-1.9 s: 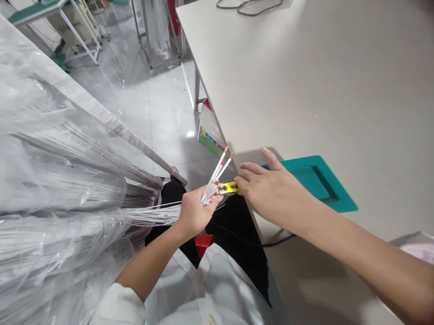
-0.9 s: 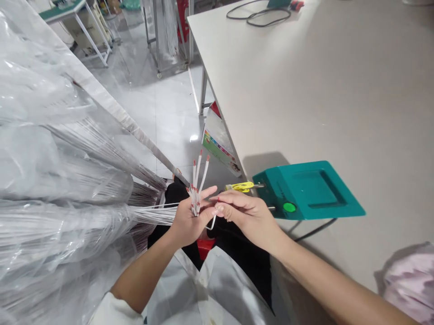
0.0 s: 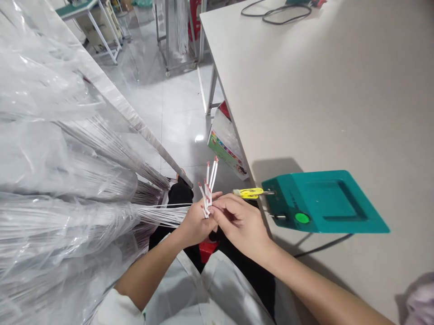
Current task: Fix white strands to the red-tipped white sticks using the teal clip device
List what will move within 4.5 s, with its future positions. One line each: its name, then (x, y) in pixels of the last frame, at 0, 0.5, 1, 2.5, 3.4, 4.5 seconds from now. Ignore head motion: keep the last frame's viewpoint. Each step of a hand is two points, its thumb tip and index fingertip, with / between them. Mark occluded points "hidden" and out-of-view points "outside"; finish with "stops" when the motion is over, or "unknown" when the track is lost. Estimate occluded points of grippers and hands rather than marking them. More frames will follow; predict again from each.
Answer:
bunch of red-tipped white sticks: (208, 191) (175, 186) (180, 186) (193, 194) (190, 196) (187, 196)
single red-tipped white stick: hidden (214, 201) (203, 202) (206, 228) (211, 226) (211, 224)
left hand: (223, 214)/(225, 201) (196, 191)/(202, 188) (205, 195)/(207, 195) (214, 214)/(212, 227) (214, 209)/(215, 214) (214, 212)/(215, 213)
right hand: (214, 207)/(210, 210) (217, 204)/(216, 211) (221, 206)/(213, 205) (220, 213)/(219, 217) (225, 212)/(218, 210) (221, 201)/(216, 209)

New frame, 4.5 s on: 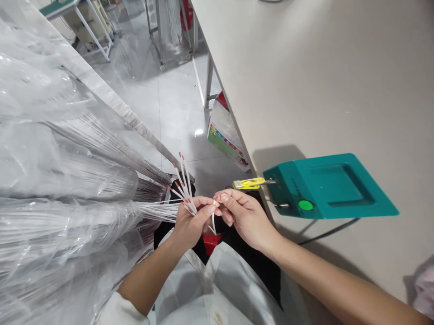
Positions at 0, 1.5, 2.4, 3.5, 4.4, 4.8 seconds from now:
bunch of red-tipped white sticks: (186, 190) (201, 192) (207, 193) (220, 181) (199, 190) (182, 182)
single red-tipped white stick: (213, 218) (221, 218) (222, 219) (236, 202) (222, 223) hidden
left hand: (215, 205)/(216, 206) (223, 208)/(220, 203) (223, 210)/(225, 194) (238, 193)/(232, 179) (227, 211)/(228, 190) (209, 192)/(208, 180)
right hand: (221, 194)/(217, 202) (231, 203)/(226, 207) (242, 205)/(239, 202) (260, 184)/(251, 174) (223, 203)/(221, 211) (225, 194)/(221, 184)

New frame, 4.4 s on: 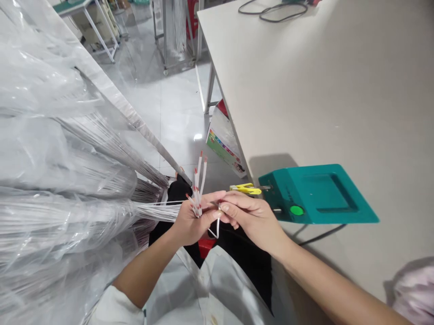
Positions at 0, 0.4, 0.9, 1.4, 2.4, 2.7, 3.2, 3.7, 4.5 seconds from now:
bunch of red-tipped white sticks: (198, 191) (181, 183) (167, 178) (182, 180) (186, 182) (174, 181) (181, 185) (200, 192) (194, 189)
single red-tipped white stick: hidden hidden hidden hidden (202, 195) (202, 199) (202, 199) (212, 208) (210, 204)
left hand: (223, 212)/(225, 193) (207, 194)/(206, 182) (189, 182)/(192, 179) (195, 190)/(196, 185) (198, 191)/(196, 190) (197, 187)/(195, 186) (204, 198)/(206, 198) (213, 209)/(216, 212) (210, 206)/(210, 211)
right hand: (220, 203)/(218, 211) (223, 196)/(219, 186) (201, 218)/(199, 186) (186, 223)/(184, 225) (205, 209)/(209, 222) (202, 212)/(204, 225) (213, 205)/(206, 202) (219, 206)/(214, 209) (226, 199)/(218, 193)

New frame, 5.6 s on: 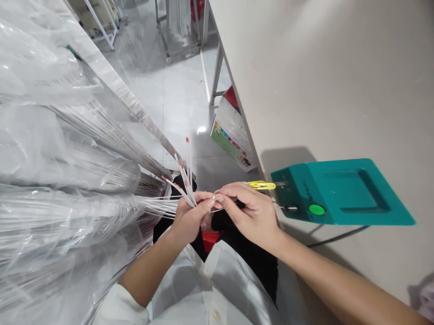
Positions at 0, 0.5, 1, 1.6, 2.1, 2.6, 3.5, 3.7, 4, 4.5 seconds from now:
bunch of red-tipped white sticks: (187, 183) (203, 187) (201, 188) (187, 186) (191, 188) (214, 206) (204, 180) (209, 177) (218, 173) (222, 173)
single red-tipped white stick: (212, 201) (216, 204) (218, 202) (212, 203) (214, 202) (216, 202) (220, 203) (224, 202) (231, 203) (238, 201)
left hand: (213, 200)/(216, 198) (216, 202)/(220, 210) (219, 203)/(223, 208) (213, 201)/(215, 202) (214, 201)/(220, 206) (216, 208)/(226, 204) (223, 195)/(217, 179) (228, 194)/(228, 182) (236, 193)/(237, 180) (244, 190)/(239, 176)
right hand: (221, 195)/(218, 199) (222, 201)/(220, 200) (235, 199)/(227, 192) (221, 198)/(216, 202) (224, 203)/(217, 198) (226, 202)/(227, 208) (277, 193)/(268, 185) (279, 187)/(271, 187) (274, 184)/(264, 179) (273, 184)/(262, 185)

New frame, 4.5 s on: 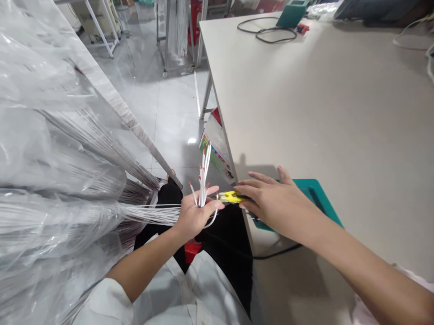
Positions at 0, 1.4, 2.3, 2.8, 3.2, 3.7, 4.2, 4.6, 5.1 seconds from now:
bunch of red-tipped white sticks: (203, 184) (194, 185) (188, 196) (177, 180) (203, 202) (161, 192) (170, 194) (181, 200) (174, 199)
single red-tipped white stick: (216, 211) (208, 211) (200, 222) (192, 196) hidden hidden hidden hidden hidden
single red-tipped white stick: hidden hidden hidden hidden hidden (211, 197) (189, 203) (193, 212) (192, 211)
left hand: (221, 201)/(218, 188) (213, 204)/(212, 190) (204, 214)/(204, 197) (191, 192)/(193, 185) (208, 221)/(210, 229) (177, 194)/(187, 193) (188, 205)/(192, 203) (196, 213)/(199, 219) (190, 210)/(193, 222)
right hand: (245, 197)/(237, 197) (231, 209)/(225, 197) (213, 206)/(203, 209) (216, 209)/(210, 196) (202, 205)/(200, 209) (201, 206)/(198, 214) (194, 218)/(188, 219) (198, 209)/(198, 213) (199, 209)/(199, 216)

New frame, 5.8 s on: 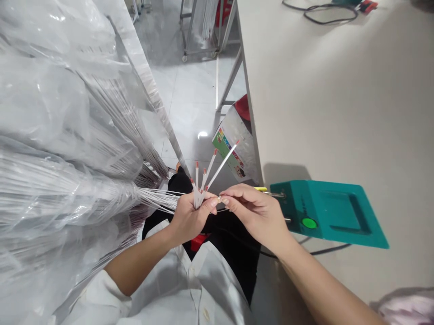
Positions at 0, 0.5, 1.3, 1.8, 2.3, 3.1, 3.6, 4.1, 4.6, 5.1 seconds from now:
bunch of red-tipped white sticks: (202, 186) (201, 186) (199, 188) (206, 193) (200, 189) (197, 184) (204, 188) (190, 185) (191, 186) (198, 193)
single red-tipped white stick: (218, 200) (216, 197) (216, 199) (215, 198) (215, 196) (212, 194) (213, 203) (212, 196) (213, 203) (215, 203)
left hand: (216, 199)/(216, 214) (216, 197)/(218, 208) (217, 201)/(219, 208) (215, 201)/(217, 204) (215, 199)/(217, 204) (213, 196)/(214, 198) (218, 203)/(217, 212) (214, 198)/(211, 202) (216, 202)/(216, 216) (216, 205)/(218, 213)
right hand: (223, 199)/(222, 199) (223, 201)/(218, 199) (219, 195)/(217, 196) (222, 201)/(218, 196) (227, 194)/(221, 195) (230, 195)/(227, 197) (227, 201)/(218, 202) (234, 194)/(229, 186) (219, 204)/(216, 203) (223, 204)/(219, 202)

